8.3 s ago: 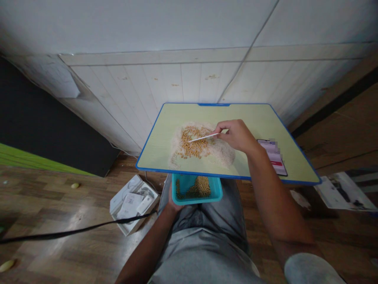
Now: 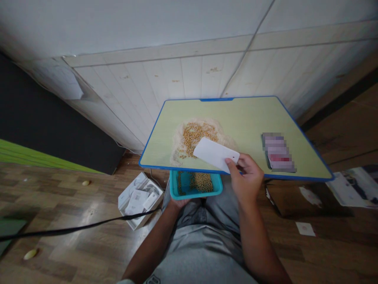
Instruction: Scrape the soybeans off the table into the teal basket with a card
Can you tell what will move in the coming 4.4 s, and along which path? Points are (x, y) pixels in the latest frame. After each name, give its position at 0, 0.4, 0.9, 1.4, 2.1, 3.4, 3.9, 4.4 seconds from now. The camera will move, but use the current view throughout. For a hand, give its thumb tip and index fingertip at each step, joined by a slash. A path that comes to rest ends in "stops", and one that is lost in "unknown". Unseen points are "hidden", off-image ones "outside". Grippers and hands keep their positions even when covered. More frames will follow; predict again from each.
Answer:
white plastic card: (216, 155) (228, 152) (221, 154) (215, 157) (210, 158) (207, 162) (212, 159) (212, 160)
right hand: (224, 157)/(226, 159) (236, 155)/(237, 155) (229, 156)/(230, 158) (225, 158)/(225, 159) (220, 160)/(219, 161) (217, 161)/(216, 163) (221, 158)/(221, 161) (220, 160)/(221, 163)

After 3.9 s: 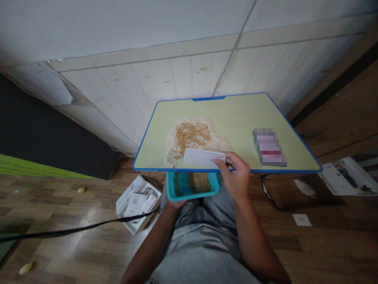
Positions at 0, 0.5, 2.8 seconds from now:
white plastic card: (204, 159) (205, 159) (220, 153)
right hand: (213, 157)/(214, 160) (213, 159)/(214, 162) (228, 155)/(229, 156)

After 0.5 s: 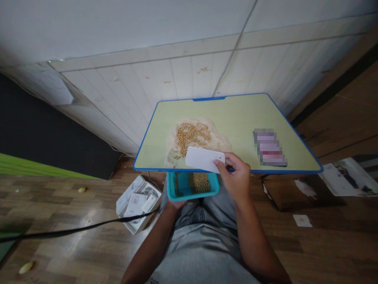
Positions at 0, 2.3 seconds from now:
white plastic card: (205, 159) (220, 153)
right hand: (213, 159)/(214, 162) (229, 156)/(229, 156)

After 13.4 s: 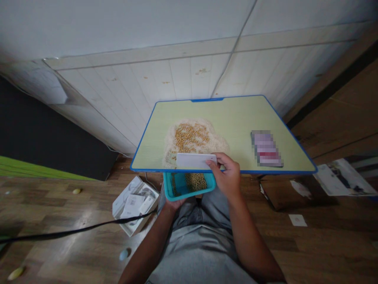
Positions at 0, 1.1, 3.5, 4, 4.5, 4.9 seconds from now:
white plastic card: (196, 162) (215, 151) stops
right hand: (206, 159)/(205, 160) (224, 153)/(223, 154) stops

